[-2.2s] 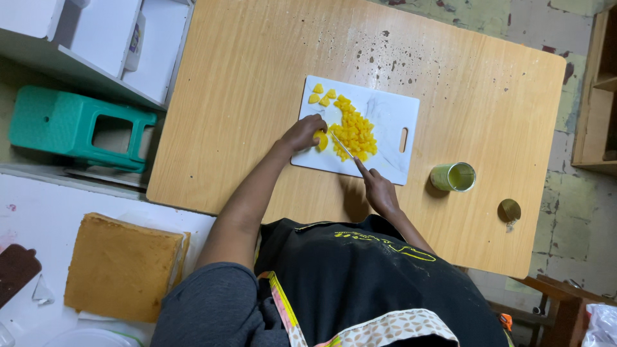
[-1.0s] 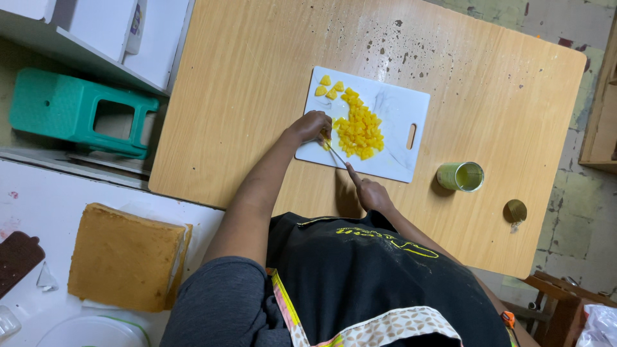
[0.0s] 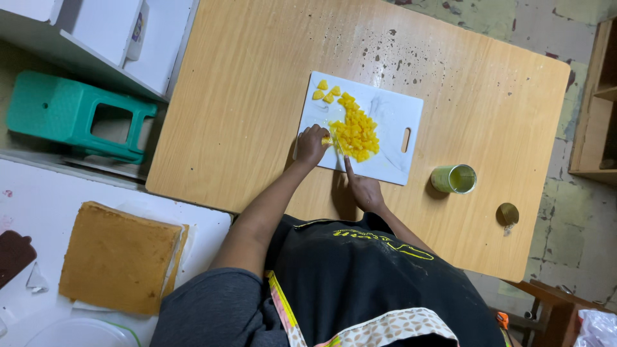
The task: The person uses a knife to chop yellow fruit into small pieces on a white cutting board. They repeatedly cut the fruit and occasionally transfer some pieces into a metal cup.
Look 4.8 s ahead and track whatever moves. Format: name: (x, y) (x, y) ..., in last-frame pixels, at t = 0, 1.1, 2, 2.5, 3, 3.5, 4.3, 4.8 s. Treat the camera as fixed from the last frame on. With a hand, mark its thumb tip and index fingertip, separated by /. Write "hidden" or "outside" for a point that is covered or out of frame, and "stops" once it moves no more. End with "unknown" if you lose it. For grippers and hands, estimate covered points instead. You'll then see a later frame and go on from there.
kitchen knife: (344, 154) (338, 159) (332, 162) (331, 166) (329, 167) (344, 169) (423, 153) (427, 127)
left hand: (328, 146)/(327, 137) (324, 152)/(321, 141) (317, 155)/(316, 145) (318, 155)/(314, 148) (316, 153)/(314, 151) (319, 150)/(316, 146) (314, 147)/(301, 142) (308, 144)/(298, 142)
right hand: (357, 184)/(348, 158) (352, 187)/(340, 162) (349, 188)/(335, 165) (350, 192)/(334, 169) (349, 195)/(332, 172) (360, 196)/(348, 170) (432, 143)/(429, 143) (418, 135)/(418, 134)

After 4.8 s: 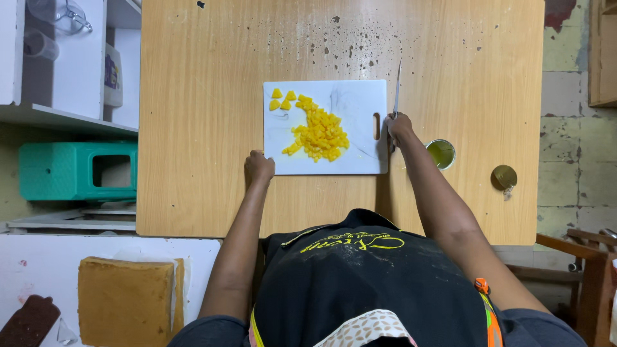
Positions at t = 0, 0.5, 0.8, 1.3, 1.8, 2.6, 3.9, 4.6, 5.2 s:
kitchen knife: (395, 106) (397, 104) (420, 93) (454, 85) (454, 79) (468, 81) (463, 80) (466, 78) (469, 76)
white cutting board: (326, 127) (330, 126) (341, 116) (367, 105) (367, 102) (375, 98) stops
yellow fruit slice: (291, 148) (296, 149) (308, 142) (336, 129) (338, 129) (346, 127) (347, 130) (350, 131) (354, 131)
left hand: (269, 158)/(261, 158) (271, 160)/(268, 156) (276, 152)/(274, 145) (300, 140)/(297, 129) (305, 141)/(302, 129) (313, 138)/(312, 125) (316, 143)/(312, 130) (320, 144)/(316, 131) (321, 141)/(321, 134)
right hand: (388, 116)/(389, 115) (389, 112)/(389, 110) (402, 101)/(403, 99) (443, 91)/(444, 87) (443, 89)/(444, 85) (454, 90)/(455, 84) (452, 89)/(454, 83) (453, 88)/(454, 83) (456, 86)/(458, 80)

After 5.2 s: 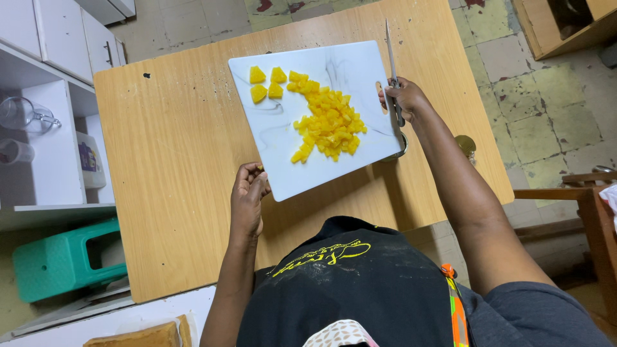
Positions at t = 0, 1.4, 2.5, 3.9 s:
white cutting board: (317, 119) (319, 119) (318, 121) (330, 131)
yellow fruit slice: (302, 153) (305, 154) (305, 155) (311, 164)
left hand: (263, 172)/(263, 165) (263, 171)/(265, 167) (264, 175)/(266, 169) (281, 192)/(273, 174)

